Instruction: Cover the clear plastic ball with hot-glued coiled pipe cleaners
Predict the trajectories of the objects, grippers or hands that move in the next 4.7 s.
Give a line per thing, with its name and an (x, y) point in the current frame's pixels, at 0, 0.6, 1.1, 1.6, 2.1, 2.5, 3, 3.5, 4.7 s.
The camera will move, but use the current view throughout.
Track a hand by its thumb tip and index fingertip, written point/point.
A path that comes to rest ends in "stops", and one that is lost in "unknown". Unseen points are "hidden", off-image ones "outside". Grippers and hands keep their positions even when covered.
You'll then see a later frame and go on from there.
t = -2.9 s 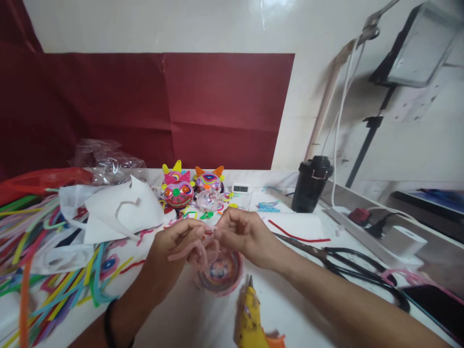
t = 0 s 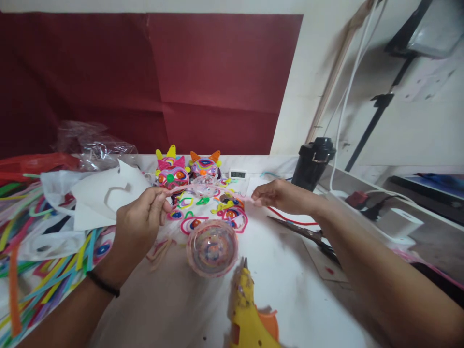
clear plastic ball with rainbow coils: (212, 248) (212, 248) (213, 239) (217, 230) (220, 235) (216, 251) (199, 221) (211, 219) (217, 240)
light pink pipe cleaner: (207, 188) (255, 247) (236, 212) (255, 235) (258, 228) (239, 224) (228, 227) (238, 216) (237, 217)
left hand: (164, 196)/(171, 197) (213, 218)/(214, 199) (224, 264)/(226, 259) (198, 233)/(206, 244) (195, 230)/(213, 223) (198, 223)/(215, 224) (172, 208)/(190, 195) (188, 213)/(209, 209) (186, 212)/(204, 205)
right hand: (254, 200)/(253, 205) (247, 199)/(232, 203) (252, 203)/(247, 213) (244, 230)/(224, 200) (247, 228)/(225, 202) (231, 231)/(214, 202) (228, 211)/(224, 215) (229, 200)/(233, 202) (222, 214)/(223, 217)

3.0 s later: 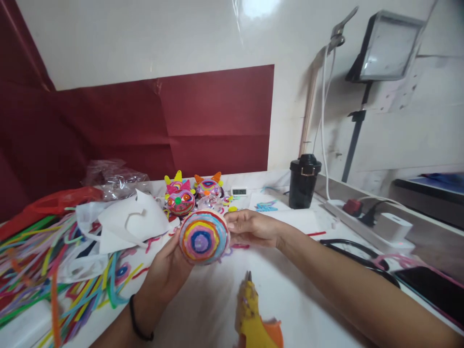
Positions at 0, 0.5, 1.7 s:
clear plastic ball with rainbow coils: (204, 237) (214, 235) (220, 253)
light pink pipe cleaner: (228, 240) (236, 230) (234, 231)
left hand: (182, 227)/(196, 215) (196, 231)/(213, 227) (194, 230)/(208, 223)
right hand: (227, 226)/(225, 231) (227, 217)/(232, 218) (221, 229)/(223, 231)

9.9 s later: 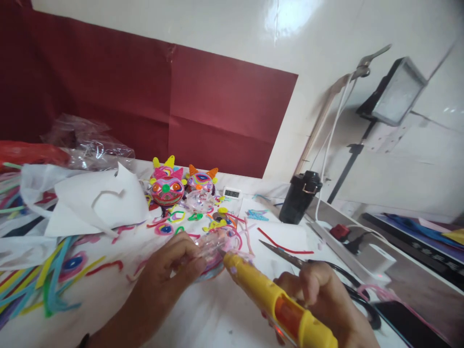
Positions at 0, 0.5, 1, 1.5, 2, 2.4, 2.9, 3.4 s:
clear plastic ball with rainbow coils: (212, 253) (210, 252) (211, 253) (209, 254) (198, 238) (196, 239) (197, 244) (203, 253)
light pink pipe cleaner: (246, 235) (246, 235) (246, 235) (246, 235) (246, 235) (246, 235) (235, 218) (235, 211)
yellow hot glue gun: (276, 303) (284, 289) (289, 279) (299, 287) outside (206, 346) stops
left hand: (204, 254)/(193, 275) (202, 254)/(195, 272) (203, 251)/(195, 270) (199, 248)/(192, 270) (188, 235)/(187, 251) (188, 236)/(185, 251) (191, 238)/(186, 256) (198, 245)/(195, 261)
right hand: outside/(304, 306) (299, 338)/(305, 289) (304, 320)/(304, 279) (299, 327)/(298, 283) outside (231, 264)/(228, 253) (243, 221)/(240, 232) (238, 243)/(226, 245)

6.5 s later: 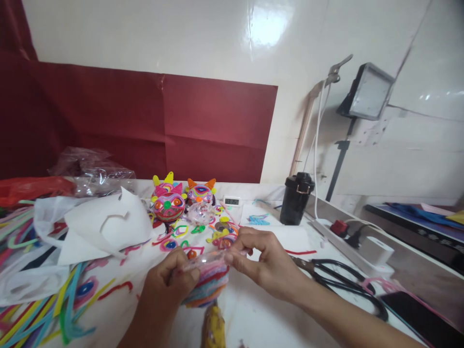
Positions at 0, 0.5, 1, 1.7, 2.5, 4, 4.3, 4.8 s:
clear plastic ball with rainbow coils: (207, 279) (207, 280) (208, 279) (208, 281) (213, 288) (216, 286) (216, 288) (216, 284)
right hand: (227, 253)/(232, 266) (223, 256)/(231, 265) (222, 261)/(231, 260) (224, 265)/(229, 243) (228, 269)/(232, 271) (232, 268)/(235, 270) (234, 268)/(238, 270) (229, 274)/(235, 272)

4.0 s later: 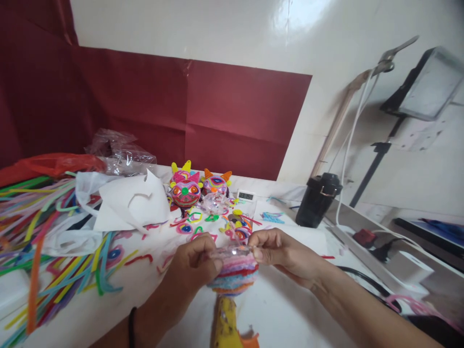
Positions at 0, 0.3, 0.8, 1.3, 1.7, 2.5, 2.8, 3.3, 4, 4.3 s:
clear plastic ball with rainbow coils: (233, 270) (234, 271) (234, 267) (236, 268) (233, 272) (223, 259) (204, 237) (202, 236) (207, 240) (209, 243)
light pink pipe cleaner: (239, 244) (238, 244) (244, 240) (254, 236) (241, 253) (236, 241) (244, 239) (247, 236) hidden hidden
yellow hot glue gun: (227, 326) (227, 326) (227, 326) (227, 326) (227, 326) (227, 326) (227, 329) (226, 305) (275, 235) (269, 231)
left hand: (221, 260)/(210, 267) (222, 259)/(217, 262) (218, 257)/(216, 260) (237, 272)/(229, 287) (228, 259)/(219, 271) (219, 247)/(211, 258) (199, 227)/(193, 238) (197, 226)/(191, 236) (198, 228)/(196, 238) (201, 229)/(198, 240)
right hand: (252, 255)/(253, 259) (254, 255)/(255, 259) (249, 260)/(252, 260) (233, 275)/(239, 277) (240, 265)/(238, 259) (247, 254)/(243, 255) (237, 330)/(234, 319) (221, 324)/(224, 326) (283, 239)/(274, 229) (279, 235)/(266, 222)

